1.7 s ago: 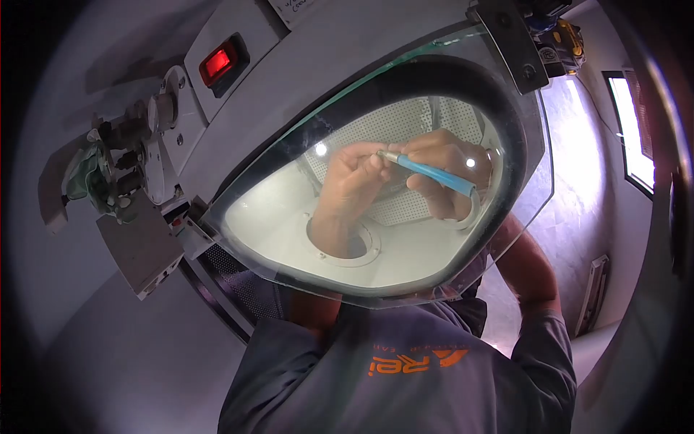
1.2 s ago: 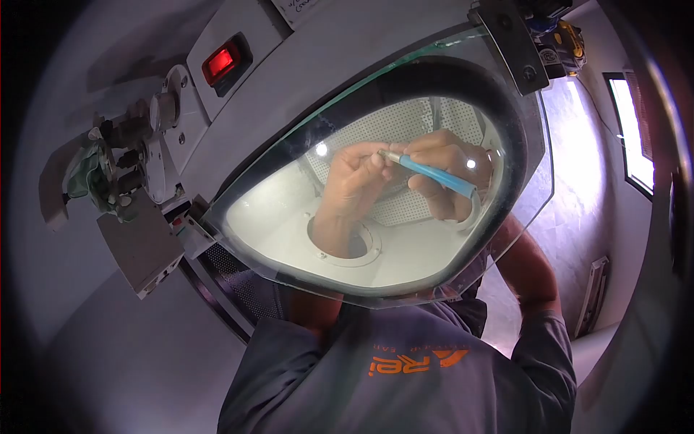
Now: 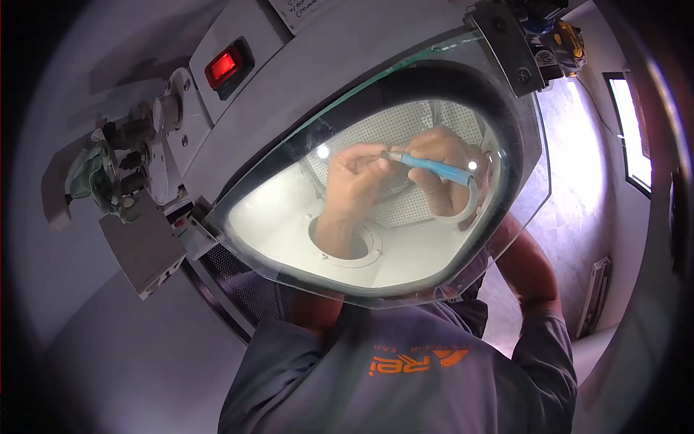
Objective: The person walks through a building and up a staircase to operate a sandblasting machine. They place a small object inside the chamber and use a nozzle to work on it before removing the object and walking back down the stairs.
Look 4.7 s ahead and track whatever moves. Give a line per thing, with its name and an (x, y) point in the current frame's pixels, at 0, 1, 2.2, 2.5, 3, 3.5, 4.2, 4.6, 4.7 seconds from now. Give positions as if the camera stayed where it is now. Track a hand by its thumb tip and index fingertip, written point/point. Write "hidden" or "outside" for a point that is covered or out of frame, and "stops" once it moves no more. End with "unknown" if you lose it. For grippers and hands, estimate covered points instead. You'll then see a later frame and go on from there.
blue sandblasting nozzle pen: (428, 166) (428, 160) (383, 178) (383, 178) (383, 178) hidden hidden hidden hidden
left hand: (384, 163)/(384, 148) (385, 162)/(385, 148) (361, 235)/(361, 230) (329, 250)/(330, 249) (296, 261)/(298, 261) (292, 261)/(291, 260) (292, 269)/(291, 268) stops
right hand: (412, 172)/(414, 158) (410, 166)/(413, 153) (471, 198)/(461, 189) (579, 188)/(582, 149) outside outside/(556, 3) outside (194, 76)/(169, 43) (195, 111)/(182, 93)

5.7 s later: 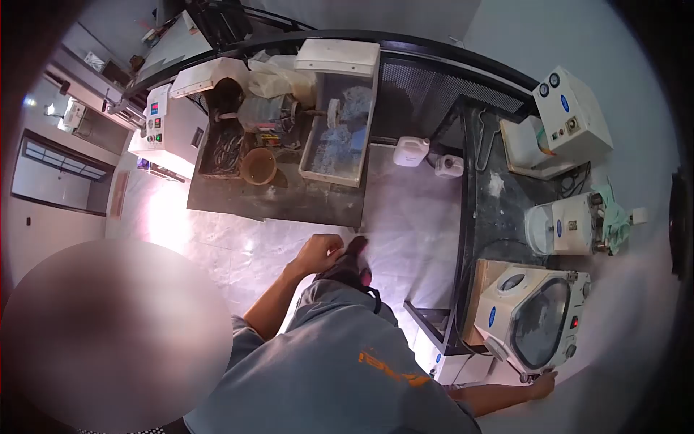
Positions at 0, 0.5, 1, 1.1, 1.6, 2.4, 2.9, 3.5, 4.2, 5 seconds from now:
left hand: (344, 251)/(341, 249) (316, 248)/(315, 245) (276, 225)/(276, 223) (279, 223)/(279, 220) (298, 231)/(296, 230) (274, 207)/(274, 207) (199, 209)/(199, 210) (139, 215)/(140, 215) (103, 204)/(104, 203) (75, 230)/(76, 229)
right hand: (556, 368)/(551, 374) (553, 374)/(550, 380) (551, 378)/(552, 375) (551, 379)/(553, 376) (547, 378)/(549, 378) (406, 366)/(415, 365) (278, 334)/(288, 333) (185, 295)/(190, 300) (130, 244)/(132, 244) (82, 219)/(81, 219)

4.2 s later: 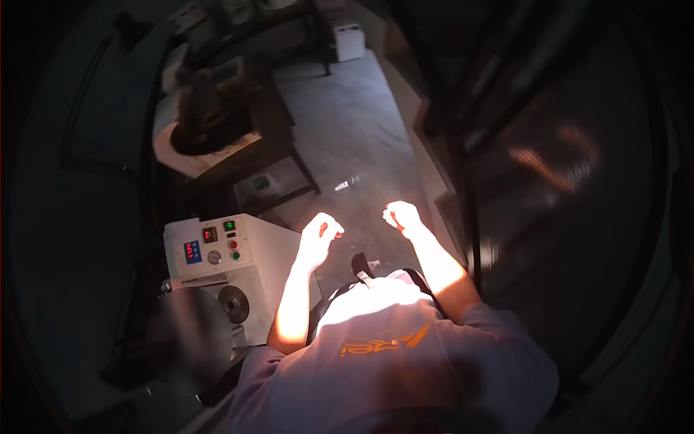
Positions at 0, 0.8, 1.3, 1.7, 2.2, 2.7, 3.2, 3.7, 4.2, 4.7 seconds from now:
left hand: (337, 228)/(337, 231) (487, 407)/(484, 407) (466, 396)/(463, 397) (478, 410)/(475, 410) (515, 415)/(512, 415) (496, 431)/(495, 430) outside outside outside outside
right hand: (391, 207)/(389, 207) outside outside outside outside unknown

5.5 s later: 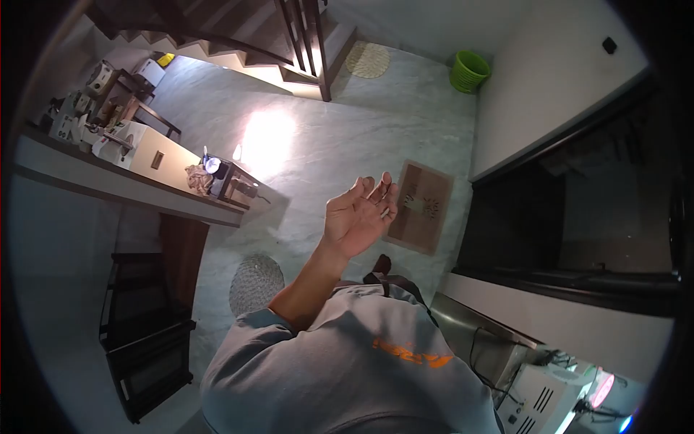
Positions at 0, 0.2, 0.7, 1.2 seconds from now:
small dental piece: hidden hidden (279, 269) (293, 279)
left hand: (359, 179)/(365, 185) (322, 203)/(326, 211) (272, 261)/(279, 261) (283, 277)/(288, 278)
right hand: (444, 330)/(441, 330) (487, 329)/(485, 329) (614, 374)/(622, 377) (643, 344)/(643, 352)

